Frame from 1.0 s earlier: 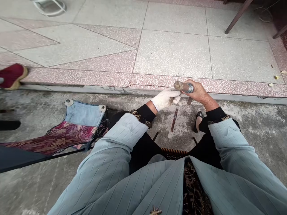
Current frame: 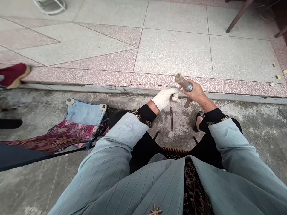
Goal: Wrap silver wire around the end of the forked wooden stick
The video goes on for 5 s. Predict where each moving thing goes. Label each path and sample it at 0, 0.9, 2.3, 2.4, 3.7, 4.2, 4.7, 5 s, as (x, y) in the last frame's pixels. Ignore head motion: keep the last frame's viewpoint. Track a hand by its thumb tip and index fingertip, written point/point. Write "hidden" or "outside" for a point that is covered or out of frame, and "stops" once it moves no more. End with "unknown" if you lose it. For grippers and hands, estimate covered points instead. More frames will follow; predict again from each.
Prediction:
left hand: (180, 91)/(177, 91) (181, 91)/(179, 92) (180, 92)/(183, 91) (180, 91)/(182, 91) (180, 97)/(180, 98) (182, 95)/(181, 96) (183, 94)/(180, 96) (184, 96)/(181, 98)

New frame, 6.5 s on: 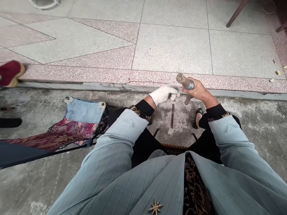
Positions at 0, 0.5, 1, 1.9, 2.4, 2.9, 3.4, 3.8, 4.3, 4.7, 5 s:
left hand: (179, 93)/(179, 95) (182, 95)/(181, 94) (183, 96)/(181, 94) (181, 90)/(181, 94) (182, 94)/(181, 93) (179, 92)/(179, 91) (180, 94)/(182, 94) (182, 97)/(182, 99) (179, 93)/(179, 94) (181, 95)/(183, 96) (181, 98)/(183, 100)
right hand: (181, 91)/(182, 85) (180, 94)/(181, 86) (181, 94)/(182, 87) (180, 91)/(183, 87) (181, 92)/(182, 87) (180, 89)/(185, 85) (179, 93)/(183, 89) (180, 95)/(183, 90) (180, 92)/(182, 88) (180, 95)/(182, 91) (180, 98)/(182, 92)

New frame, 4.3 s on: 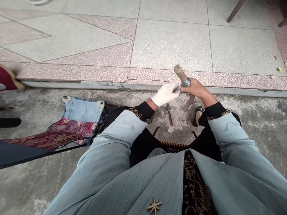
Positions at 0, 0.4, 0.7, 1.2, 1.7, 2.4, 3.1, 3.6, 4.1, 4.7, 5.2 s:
forked wooden stick wrapped with silver wire: (187, 85) (186, 85) (187, 87) (191, 90) (193, 94) (188, 89) (189, 86) (194, 85) (195, 85) (189, 109) (192, 97)
left hand: (178, 91)/(178, 92) (180, 93)/(182, 94) (180, 96)/(182, 98) (181, 101)/(183, 105) (183, 109)/(183, 111) (179, 89)/(180, 90) (180, 89)/(181, 92) (179, 92)/(179, 92) (178, 91)/(179, 93) (179, 103)/(179, 105) (185, 95)/(183, 96)
right hand: (179, 90)/(181, 85) (179, 93)/(181, 88) (178, 96)/(181, 90) (181, 102)/(182, 94) (183, 107)/(183, 99) (180, 88)/(184, 85) (181, 89)/(184, 85) (185, 87)/(187, 82) (190, 78)/(191, 78) (191, 113)/(184, 112) (192, 100)/(179, 90)

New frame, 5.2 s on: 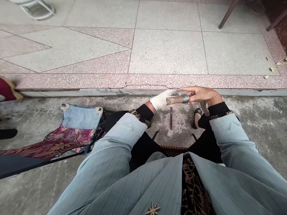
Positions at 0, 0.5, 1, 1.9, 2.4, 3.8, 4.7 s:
forked wooden stick wrapped with silver wire: (188, 99) (193, 86) (188, 100) (191, 86) (189, 107) (200, 80) (198, 84)
flat dark brown strip: (171, 118) (173, 118) (168, 122) (172, 123) (167, 128) (174, 122) (167, 122)
left hand: (182, 97)/(180, 99) (180, 95)/(180, 98) (176, 99)/(176, 100) (177, 104)/(177, 107) (176, 97)/(176, 99) (178, 100)/(179, 103) (174, 100)/(175, 103)
right hand: (189, 102)/(176, 93) (186, 80)/(187, 82) (187, 104)/(186, 103) (187, 87)/(187, 88) (191, 112)/(184, 109) (195, 74)/(194, 76) (194, 82)/(190, 82)

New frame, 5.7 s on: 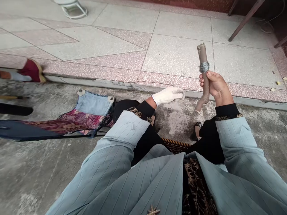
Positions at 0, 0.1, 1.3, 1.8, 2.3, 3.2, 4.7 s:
forked wooden stick wrapped with silver wire: (205, 78) (205, 79) (201, 82) (189, 104) (200, 82) (201, 81) (193, 95)
flat dark brown strip: (171, 110) (170, 109) (171, 114) (166, 110) (167, 111) (169, 114) (173, 115)
right hand: (206, 69)/(203, 76) (202, 71)/(202, 76) (197, 83)/(196, 81) (192, 107)/(187, 106) (195, 83)/(194, 82) (198, 77)/(195, 79) (193, 98)/(193, 96)

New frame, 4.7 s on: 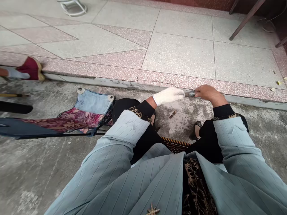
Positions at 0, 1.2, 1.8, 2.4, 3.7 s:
forked wooden stick wrapped with silver wire: (193, 94) (192, 102) (200, 82) (191, 103) (204, 82)
flat dark brown strip: (173, 115) (169, 110) (174, 111) (172, 113) (171, 111)
right hand: (193, 97)/(193, 95) (194, 104)/(188, 102) (195, 81)/(195, 80) (194, 106)/(188, 104) (199, 81)/(196, 81)

